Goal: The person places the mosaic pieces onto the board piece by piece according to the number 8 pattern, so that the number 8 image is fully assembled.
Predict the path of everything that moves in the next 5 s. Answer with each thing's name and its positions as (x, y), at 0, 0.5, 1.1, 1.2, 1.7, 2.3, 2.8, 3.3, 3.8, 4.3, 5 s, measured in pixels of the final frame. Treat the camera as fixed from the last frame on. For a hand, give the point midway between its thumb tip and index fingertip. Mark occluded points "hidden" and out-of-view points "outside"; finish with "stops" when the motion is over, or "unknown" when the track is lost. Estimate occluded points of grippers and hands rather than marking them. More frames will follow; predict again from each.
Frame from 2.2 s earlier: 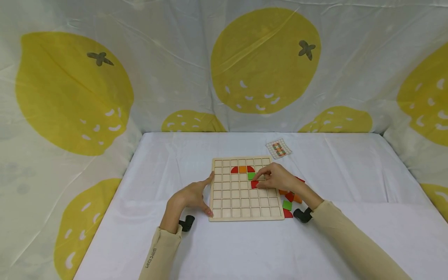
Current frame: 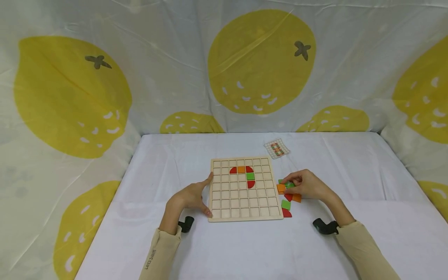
orange square mosaic piece: (281, 187) (281, 183) (256, 183) (253, 184) (246, 184) (244, 184) stops
right hand: (278, 190) (276, 186) (250, 184) (247, 185) (240, 185) (239, 185) (238, 184) (262, 180) (278, 182) stops

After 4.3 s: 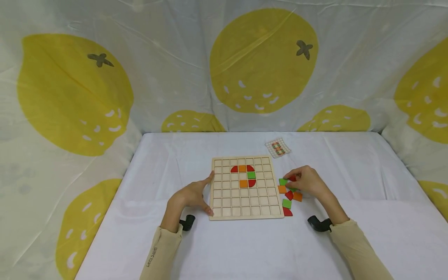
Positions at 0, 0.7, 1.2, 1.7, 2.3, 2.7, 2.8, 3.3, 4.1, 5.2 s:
green square mosaic piece: (283, 182) (283, 179) (283, 178) (282, 177) (282, 174) (282, 175) (282, 174) (282, 173) (255, 175) (237, 177)
right hand: (279, 183) (278, 180) (279, 180) (278, 179) (279, 176) (279, 177) (279, 176) (279, 174) (250, 175) (233, 176)

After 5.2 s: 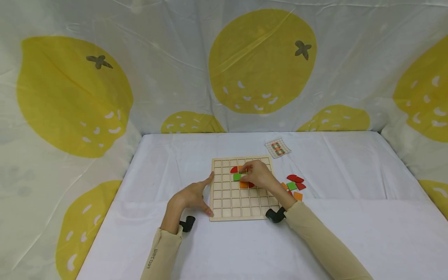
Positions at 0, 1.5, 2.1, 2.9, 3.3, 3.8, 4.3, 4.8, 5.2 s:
red quarter-circle mosaic piece: (292, 177) (292, 177) (292, 177) (292, 177) (292, 177) (289, 177) (285, 176) stops
right hand: (232, 177) (230, 176) (248, 176) (281, 175) (286, 178) (285, 178) (277, 179) stops

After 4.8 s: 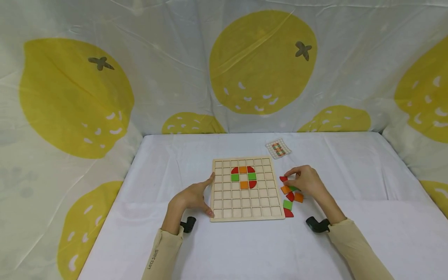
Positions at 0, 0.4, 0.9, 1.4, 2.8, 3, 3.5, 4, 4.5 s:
red quarter-circle mosaic piece: (283, 179) (284, 180) (283, 176) (260, 178) (237, 185) stops
right hand: (278, 181) (279, 181) (279, 177) (256, 180) (231, 186) (230, 186) (231, 185) (240, 183) (277, 179)

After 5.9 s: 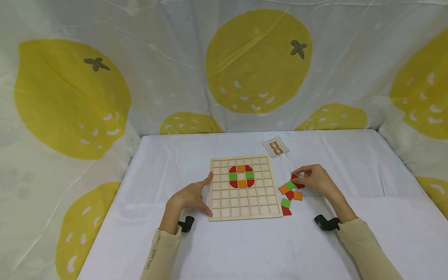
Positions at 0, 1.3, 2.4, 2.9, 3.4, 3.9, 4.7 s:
red quarter-circle mosaic piece: (295, 177) (293, 176) (294, 176) (292, 176) (289, 176) (287, 176) (258, 190)
right hand: (286, 178) (289, 177) (288, 178) (287, 178) (285, 178) (283, 178) (253, 193)

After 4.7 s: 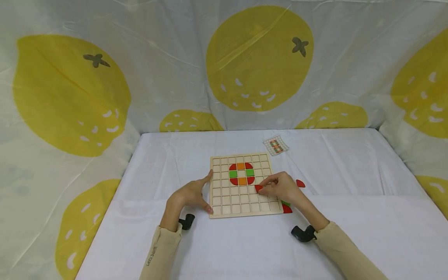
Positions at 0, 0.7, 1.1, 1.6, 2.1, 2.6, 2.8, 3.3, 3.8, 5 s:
orange square mosaic piece: (298, 194) (298, 194) (298, 194) (298, 194) (298, 194) (297, 193) (298, 192) (299, 188) (300, 187) (253, 186)
right hand: (253, 190) (248, 191) (247, 191) (245, 190) (274, 184) (290, 192) (292, 193) (295, 190) (296, 189) (249, 189)

